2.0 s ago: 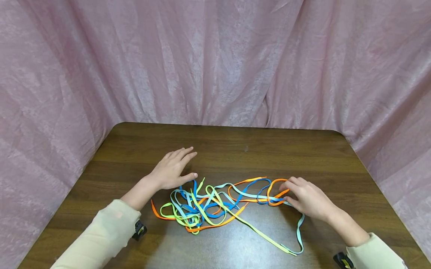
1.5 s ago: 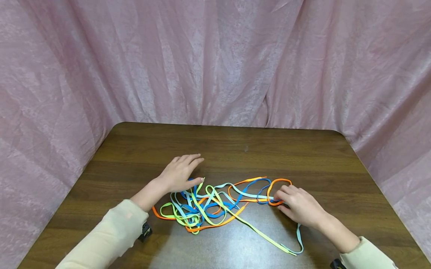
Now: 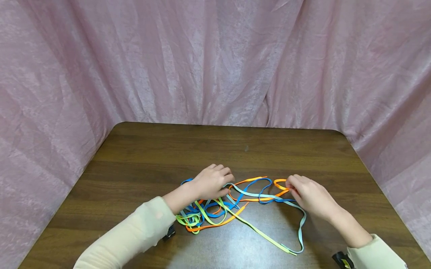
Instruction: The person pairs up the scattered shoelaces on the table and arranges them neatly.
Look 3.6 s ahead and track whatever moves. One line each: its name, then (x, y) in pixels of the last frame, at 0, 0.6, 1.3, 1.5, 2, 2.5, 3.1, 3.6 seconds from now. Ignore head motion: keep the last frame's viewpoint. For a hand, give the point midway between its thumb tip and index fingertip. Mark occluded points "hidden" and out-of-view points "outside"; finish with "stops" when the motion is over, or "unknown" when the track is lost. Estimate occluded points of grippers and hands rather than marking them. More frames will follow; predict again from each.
orange shoelace: (263, 200) (269, 198) (277, 196) (279, 195) (282, 193) (284, 193) (285, 194) (287, 191)
left hand: (230, 186) (244, 192) (264, 190) (267, 189) (275, 189) (276, 191) (272, 194) (273, 190)
right hand: (287, 189) (299, 176) (311, 171) (314, 173) (321, 175) stops

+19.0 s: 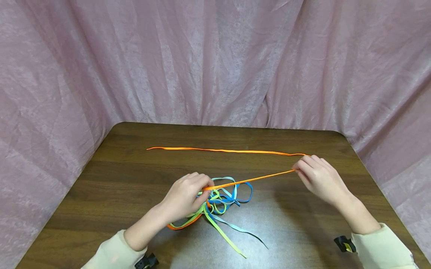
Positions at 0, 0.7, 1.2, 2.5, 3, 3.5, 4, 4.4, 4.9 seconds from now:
orange shoelace: (217, 187) (223, 179) (225, 175) (232, 171) (230, 175) (229, 175) (227, 172) (226, 163) (225, 157)
neon green shoelace: (205, 211) (190, 206) stops
dark blue shoelace: (226, 200) (209, 200) (203, 204) stops
left hand: (208, 189) (194, 185) (191, 178) (149, 167) (139, 170) (135, 171) (135, 168) (134, 159) (135, 152)
right hand: (293, 169) (305, 167) (318, 164) (324, 170) (322, 173) (320, 174) (317, 173) (312, 166) (310, 160)

